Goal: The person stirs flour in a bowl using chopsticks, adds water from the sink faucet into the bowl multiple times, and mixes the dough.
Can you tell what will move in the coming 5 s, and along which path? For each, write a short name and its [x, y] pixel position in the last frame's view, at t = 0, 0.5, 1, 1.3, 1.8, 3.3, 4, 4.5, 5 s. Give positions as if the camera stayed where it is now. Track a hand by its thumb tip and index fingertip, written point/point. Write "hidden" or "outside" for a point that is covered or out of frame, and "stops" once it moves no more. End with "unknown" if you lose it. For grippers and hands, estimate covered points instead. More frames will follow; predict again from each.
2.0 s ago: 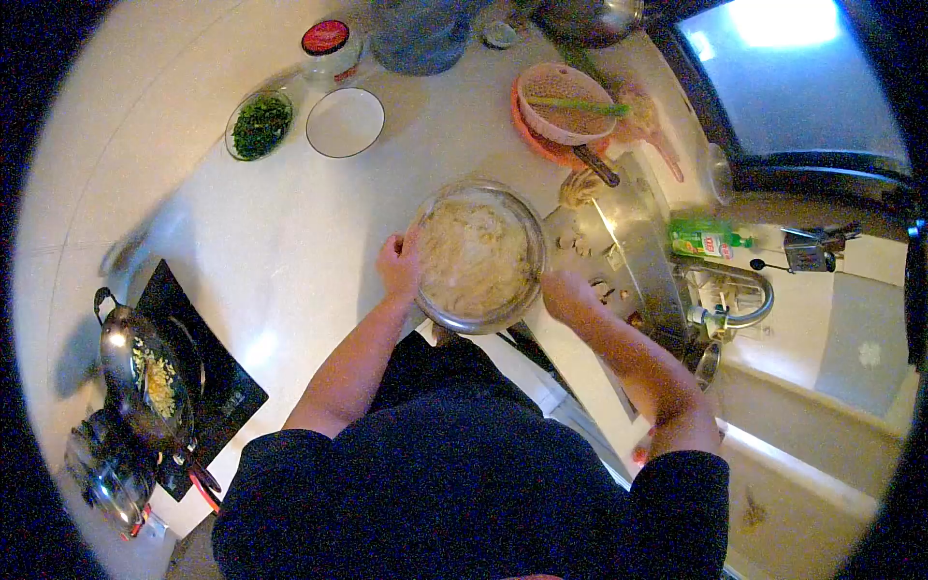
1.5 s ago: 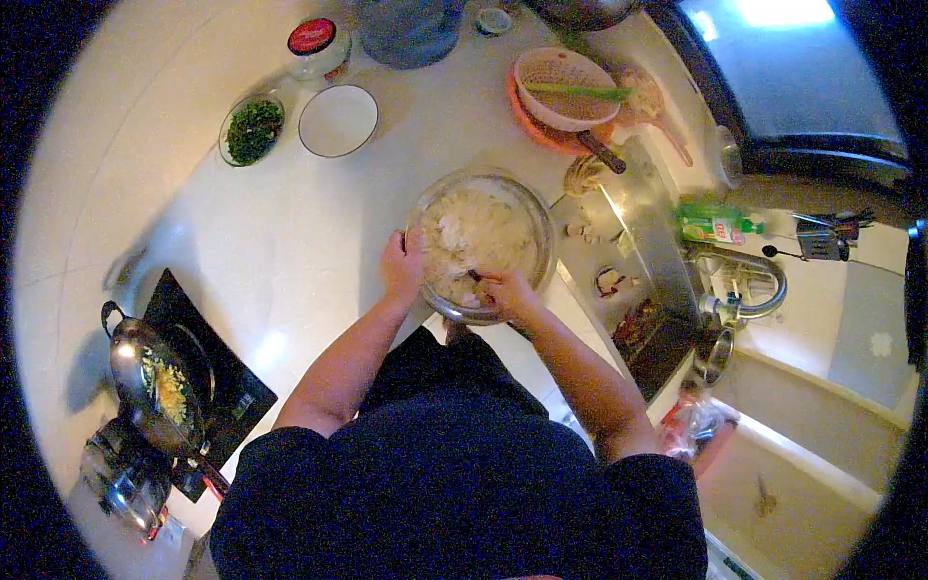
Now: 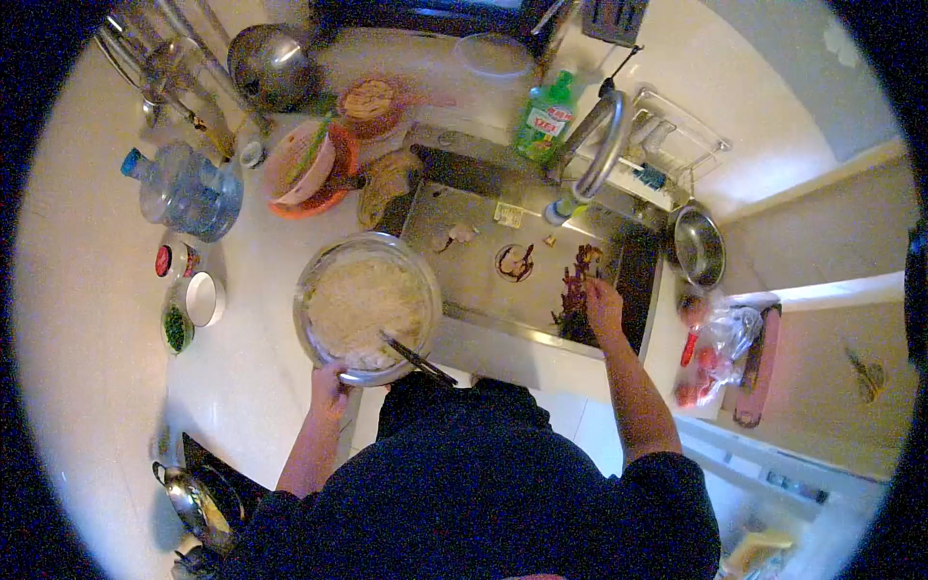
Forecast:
steel mixing bowl with dough: [367, 307] [503, 244] [520, 245] [498, 258] [375, 292] [279, 315] stops
pair of dark chopsticks: [419, 360] [541, 297] [544, 289] [543, 308] [406, 310] [306, 315] [319, 330] [303, 323] [327, 298]
left hand: [345, 364]/[343, 355] [472, 285]/[462, 274] [483, 277]/[473, 262] [471, 300]/[458, 286] [363, 351]/[348, 336] [244, 328]/[251, 336] [243, 328]/[252, 339] [239, 324]/[246, 333] [243, 325]/[253, 335]
right hand: [589, 286]/[591, 281] [562, 174]/[565, 175] [567, 174]/[570, 178] [597, 207]/[599, 211] [427, 322]/[419, 309] [307, 318]/[309, 313] [319, 325]/[320, 326] [305, 326]/[306, 319] [329, 296]/[331, 293]

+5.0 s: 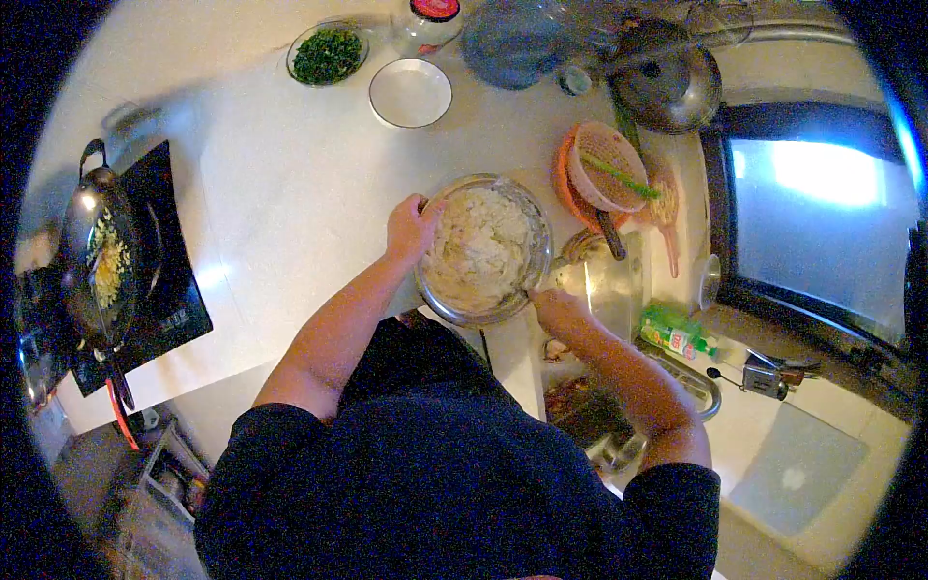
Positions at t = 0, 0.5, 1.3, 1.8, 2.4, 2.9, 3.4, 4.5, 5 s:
pair of dark chopsticks: [532, 296] [475, 295] [524, 290] [490, 295] [517, 204] [512, 308] [484, 314] [506, 226] [495, 276]
right hand: [543, 305]/[537, 296] [480, 304]/[472, 290] [537, 298]/[523, 287] [491, 296]/[482, 284] [532, 213]/[535, 213] [521, 314]/[525, 315] [488, 312]/[480, 314] [527, 250]/[516, 231] [517, 292]/[512, 282]

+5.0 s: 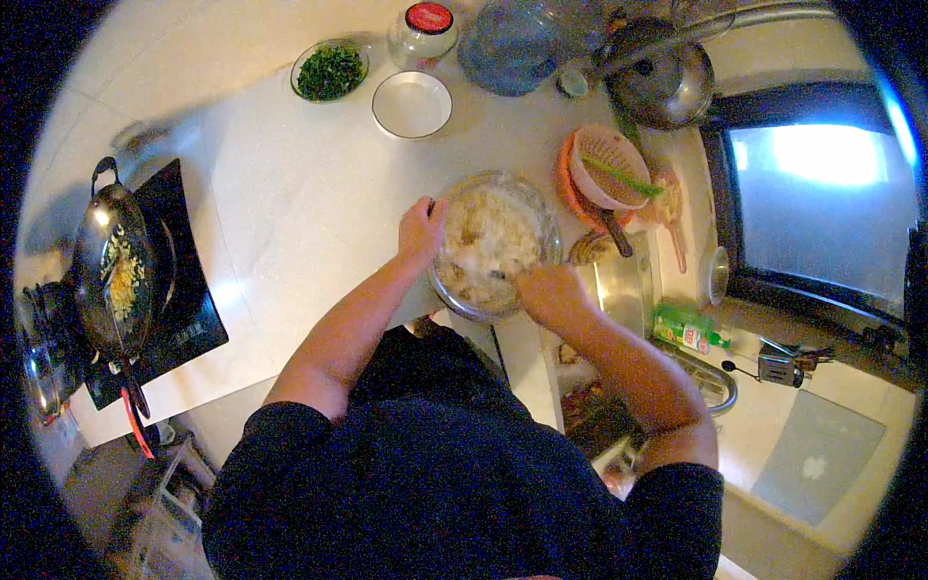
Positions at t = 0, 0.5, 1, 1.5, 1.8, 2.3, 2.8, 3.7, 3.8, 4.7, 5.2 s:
pair of dark chopsticks: [505, 275] [542, 220] [560, 292] [510, 276] [559, 230] [530, 304] [502, 308] [527, 267] [541, 264] [497, 214] [500, 225]
right hand: [526, 290]/[522, 281] [556, 239]/[548, 227] [549, 284]/[551, 292] [507, 273]/[500, 268] [570, 250]/[567, 242] [541, 311]/[529, 310] [504, 304]/[495, 291] [545, 284]/[530, 260] [561, 284]/[546, 260] [523, 226]/[507, 215] [527, 237]/[512, 229]

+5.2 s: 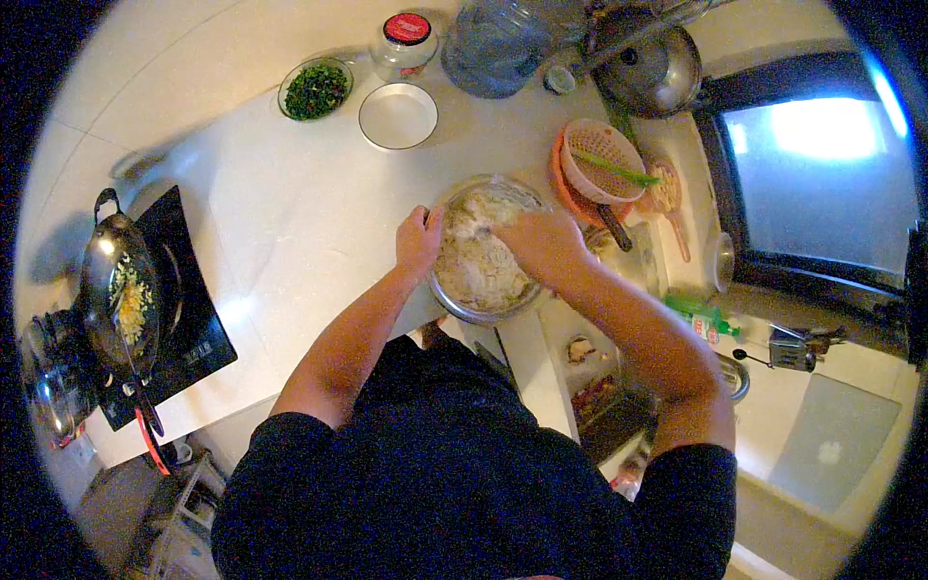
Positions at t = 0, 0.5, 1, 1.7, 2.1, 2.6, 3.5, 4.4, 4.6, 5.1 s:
steel mixing bowl with dough: [493, 248] [491, 247] [491, 247] [493, 251] [491, 249] [493, 260] [497, 255] [496, 263] [529, 310] [615, 369]
pair of dark chopsticks: [489, 229] [485, 187] [537, 199] [549, 230] [554, 243] [552, 263] [516, 313] [524, 320] [543, 364] [613, 412]
left hand: [440, 210]/[428, 223] [442, 210]/[431, 223] [439, 206]/[431, 219] [442, 207]/[436, 216] [445, 209]/[433, 224] [454, 215]/[438, 226] [450, 216]/[434, 223] [448, 292]/[448, 274] [485, 339]/[483, 330] [590, 377]/[586, 360]
right hand: [517, 238]/[502, 232] [494, 196]/[497, 191] [527, 168]/[530, 158] [483, 203]/[488, 198] [568, 251]/[569, 246] [568, 281]/[572, 280] [514, 306]/[513, 318] [599, 387]/[602, 380] [616, 424]/[618, 419] [676, 369]/[677, 362]

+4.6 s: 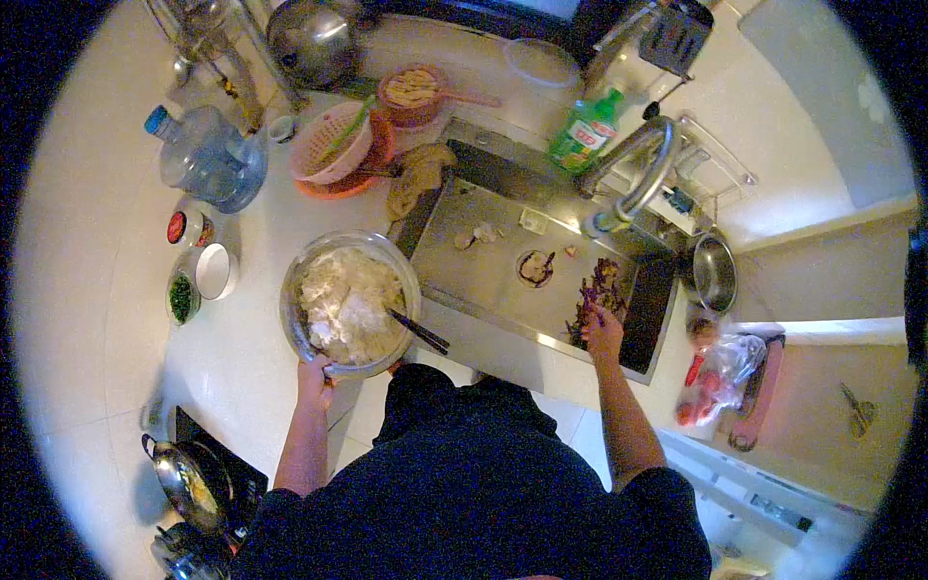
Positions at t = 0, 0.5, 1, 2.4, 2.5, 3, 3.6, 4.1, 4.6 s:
steel mixing bowl with dough: [349, 303] [530, 264] [555, 246] [345, 286] [323, 288] [280, 277] [274, 277] stops
pair of dark chopsticks: [418, 329] [581, 303] [597, 292] [421, 281] [391, 282] [295, 263] [298, 304] [315, 278] [337, 269]
left hand: [327, 355]/[322, 349] [496, 297]/[484, 284] [522, 264]/[514, 252] [334, 341]/[323, 331] [314, 339]/[305, 329] [254, 313]/[253, 314] [242, 298]/[241, 295] stops
right hand: [591, 313]/[591, 306] [612, 198]/[609, 190] [595, 206]/[595, 203] [468, 277]/[469, 263] [394, 280]/[386, 262] [308, 271]/[307, 264] [300, 306]/[302, 309] [314, 282]/[315, 273] [341, 272]/[342, 270]

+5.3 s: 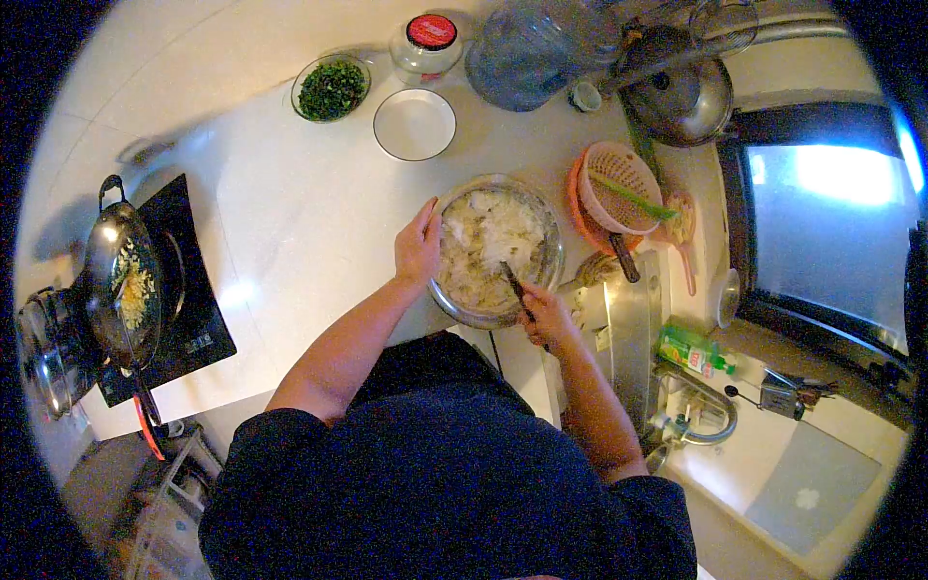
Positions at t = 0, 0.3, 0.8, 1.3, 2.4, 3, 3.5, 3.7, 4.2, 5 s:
steel mixing bowl with dough: [493, 251] [491, 250] [487, 254] [491, 252] [492, 258] [494, 258] [494, 262] [495, 269] stops
pair of dark chopsticks: [518, 291] [553, 257] [500, 305] [504, 294] [525, 296] [516, 292] [544, 284] [540, 309] [487, 322] [556, 300]
left hand: [438, 219]/[433, 202] [437, 218]/[431, 200] [438, 218]/[432, 200] [437, 216]/[435, 197] [442, 218]/[438, 198] [441, 221]/[436, 203] [447, 225]/[441, 207] [452, 232]/[446, 213] [454, 232]/[453, 211] [454, 231]/[454, 212]
right hand: [523, 300]/[517, 289] [569, 278]/[561, 262] [505, 311]/[497, 314] [517, 310]/[511, 289] [546, 317]/[530, 293] [543, 314]/[524, 286] [559, 297]/[549, 290] [549, 311]/[529, 303] [496, 328]/[484, 315] [570, 322]/[560, 300]

